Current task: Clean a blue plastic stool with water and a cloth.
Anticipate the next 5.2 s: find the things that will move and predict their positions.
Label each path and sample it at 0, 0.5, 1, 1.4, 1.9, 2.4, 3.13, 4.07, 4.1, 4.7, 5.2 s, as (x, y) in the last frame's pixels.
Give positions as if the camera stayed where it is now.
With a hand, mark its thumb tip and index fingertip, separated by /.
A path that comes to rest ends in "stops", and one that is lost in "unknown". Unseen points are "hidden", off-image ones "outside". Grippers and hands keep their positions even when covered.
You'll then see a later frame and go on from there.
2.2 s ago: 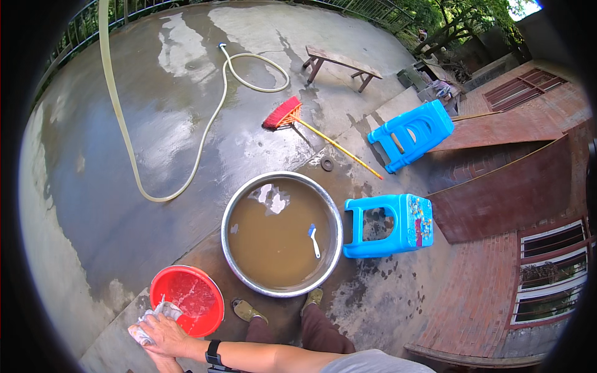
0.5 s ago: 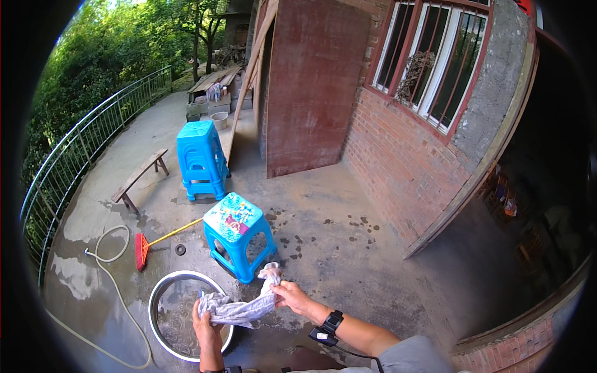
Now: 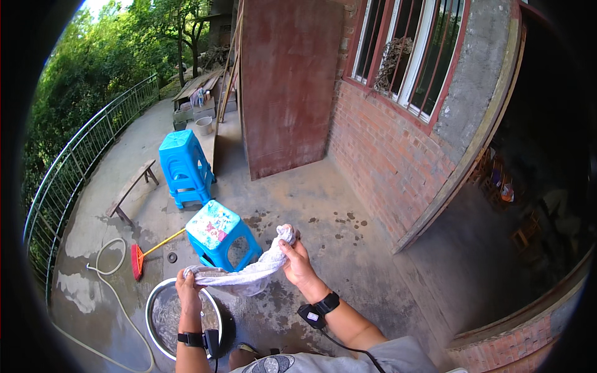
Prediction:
white cleaning cloth: (243, 275) (202, 206) (233, 158) (266, 161) (279, 157) (245, 159) (206, 205) (212, 219) (212, 218) (189, 215) (205, 222)
left hand: (189, 272)/(191, 268) (161, 182)/(160, 174) (228, 140)/(224, 132) (236, 154)/(237, 147) (247, 168)/(247, 167) (228, 182)/(227, 183) (200, 224)/(194, 227) (206, 245)/(208, 248) stops
right hand: (279, 243)/(280, 229) (246, 223)/(250, 225) (235, 179)/(232, 182) (282, 159)/(283, 164) (289, 142)/(291, 145) (249, 139)/(250, 141) (203, 195)/(202, 194) (223, 220)/(212, 222) (222, 221)/(211, 222) (192, 220)/(183, 216) (211, 228)/(201, 227)

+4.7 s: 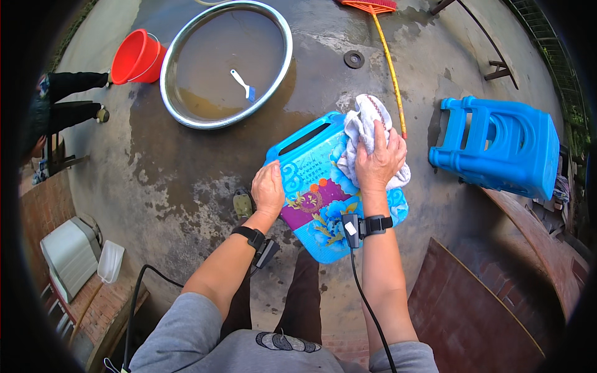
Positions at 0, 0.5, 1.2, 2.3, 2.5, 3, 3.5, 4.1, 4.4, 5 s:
white cleaning cloth: (370, 145) (324, 192) (338, 236) (372, 196) (320, 216) (400, 202) (333, 230) (373, 167) (330, 173) (317, 184)
left hand: (273, 166)/(276, 163) (272, 167)/(274, 164) (272, 167)/(274, 163) (274, 166)/(275, 163) (275, 167)/(275, 163) (277, 167)/(278, 164) (278, 164)/(277, 161) (283, 171)/(284, 167) (284, 171)/(283, 165) (341, 149)/(356, 132)
right hand: (358, 147)/(372, 122) (300, 205)/(305, 180) (328, 246)/(337, 228) (342, 203)/(366, 191) (295, 231)/(316, 215) (405, 194)/(425, 196) (311, 242)/(335, 237) (360, 138)/(381, 135) (301, 156)/(322, 146) (277, 174)/(293, 163)

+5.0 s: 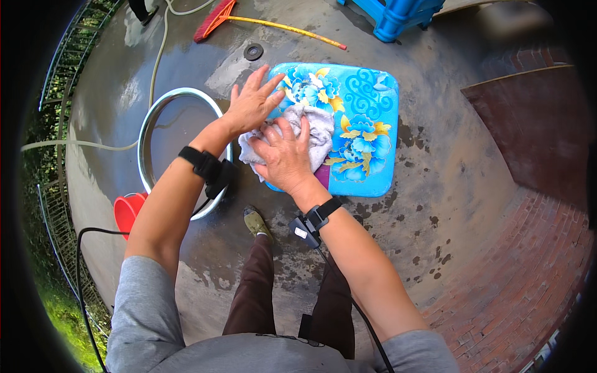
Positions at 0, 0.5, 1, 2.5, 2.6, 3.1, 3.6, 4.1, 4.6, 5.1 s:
blue plastic stool with floral seat: (336, 129) (327, 129) (336, 131) (322, 134) (319, 135) (328, 123) (336, 127) (333, 128) (332, 132) (332, 136)
white cleaning cloth: (291, 138) (360, 170) (266, 155) (368, 89) (368, 89) (373, 160) (381, 179) (376, 98) (389, 129) (365, 171)
left hand: (276, 97)/(275, 76) (294, 92)/(296, 66) (295, 95)/(298, 69) (286, 92)/(279, 66) (284, 90)/(278, 63) (280, 87)/(272, 61) (310, 85)/(291, 64) (316, 89)/(298, 67) unknown
right hand: (257, 166)/(253, 144) (352, 198)/(355, 170) (232, 177)/(228, 166) (365, 87)/(376, 68) (369, 95)/(381, 75) (356, 187)/(379, 167) (380, 194)/(393, 179) (386, 87)/(388, 90) (394, 123)/(383, 116) (367, 165)/(372, 166)

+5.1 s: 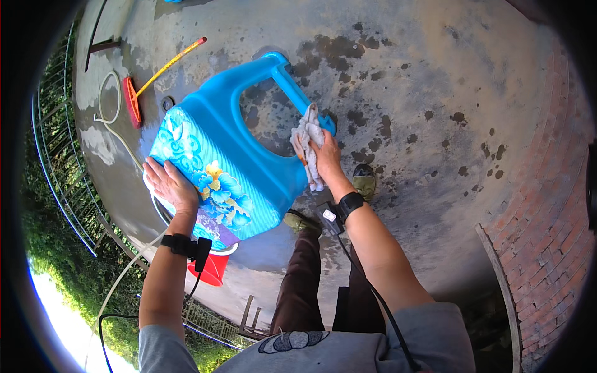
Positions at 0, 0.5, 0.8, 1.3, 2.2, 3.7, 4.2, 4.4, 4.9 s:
blue plastic stool with floral seat: (238, 154) (236, 151) (237, 148) (236, 150) (231, 144) (230, 147) (224, 139) (225, 140) (229, 147)
white cleaning cloth: (310, 145) (320, 147) (284, 196) (326, 168) (268, 213) (250, 236) (285, 207) (310, 179) (296, 174)
left hand: (165, 160)/(146, 156) (159, 161)/(142, 156) (163, 152)/(144, 149) (163, 144)/(146, 140) (154, 141)/(144, 138) (152, 139)/(143, 135) (145, 136)/(142, 131) (147, 137)/(144, 133) (150, 140)/(144, 134)
right hand: (305, 139)/(318, 129) (319, 136)/(318, 133) (282, 200)/(298, 180) (340, 153)/(332, 150) (277, 208)/(274, 196) (242, 235)/(256, 228) (286, 202)/(291, 195) (309, 173)/(317, 170) (306, 164)/(314, 152)

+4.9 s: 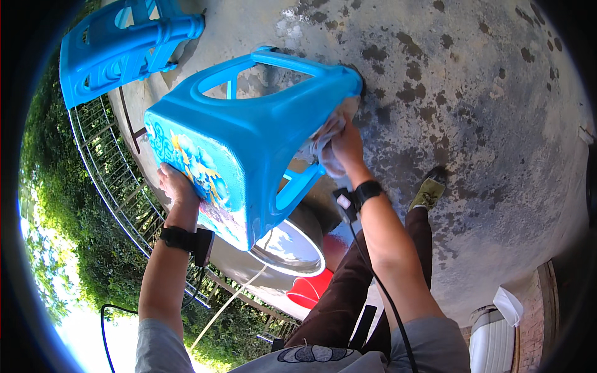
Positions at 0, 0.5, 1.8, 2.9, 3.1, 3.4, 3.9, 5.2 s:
blue plastic stool with floral seat: (247, 149) (232, 146) (322, 136) (268, 137) (269, 147) (268, 145) (260, 142) (286, 100)
white cleaning cloth: (328, 145) (287, 98) (320, 261) (356, 22) (389, 71) (443, 201) (256, 139) (418, 153)
left hand: (159, 165)/(161, 166) (166, 162)/(160, 169) (337, 159)/(336, 91) (287, 120)/(247, 79) (286, 128)/(248, 86) (286, 126)/(248, 83) (289, 129)/(252, 84) (269, 132)/(233, 92)
right hand: (332, 126)/(336, 111) (264, 145)/(268, 103) (313, 240)/(312, 237) outside (354, 46)/(362, 58) (438, 151)/(415, 129) (311, 223)/(316, 124) (397, 121)/(386, 77)

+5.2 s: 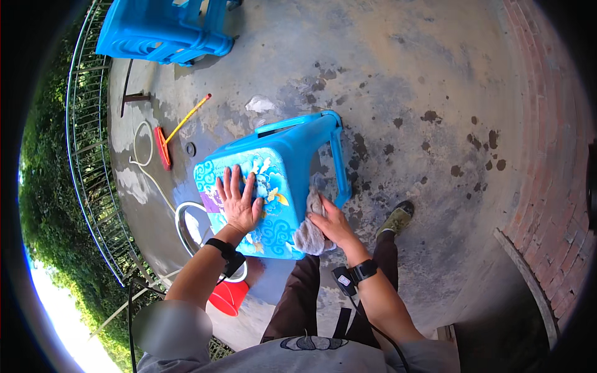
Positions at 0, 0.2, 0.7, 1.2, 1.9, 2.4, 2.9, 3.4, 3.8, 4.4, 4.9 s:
blue plastic stool with floral seat: (271, 186) (273, 184) (276, 181) (276, 184) (276, 189) (276, 190) (301, 175) (298, 169) (296, 187) (288, 186) (275, 193)
white cleaning cloth: (313, 227) (314, 219) (304, 143) (323, 144) (328, 226) (337, 220) (292, 266) (355, 192) (335, 229) (327, 149) (315, 176)
right hand: (308, 213)/(316, 189) (315, 203)/(318, 185) (304, 122)/(308, 118) (319, 130)/(323, 128) (326, 215)/(330, 204) (334, 206)/(332, 200) (292, 251)/(290, 245) (353, 197)/(349, 180) (327, 233)/(329, 218) (327, 130)/(332, 132) (310, 165)/(312, 154)

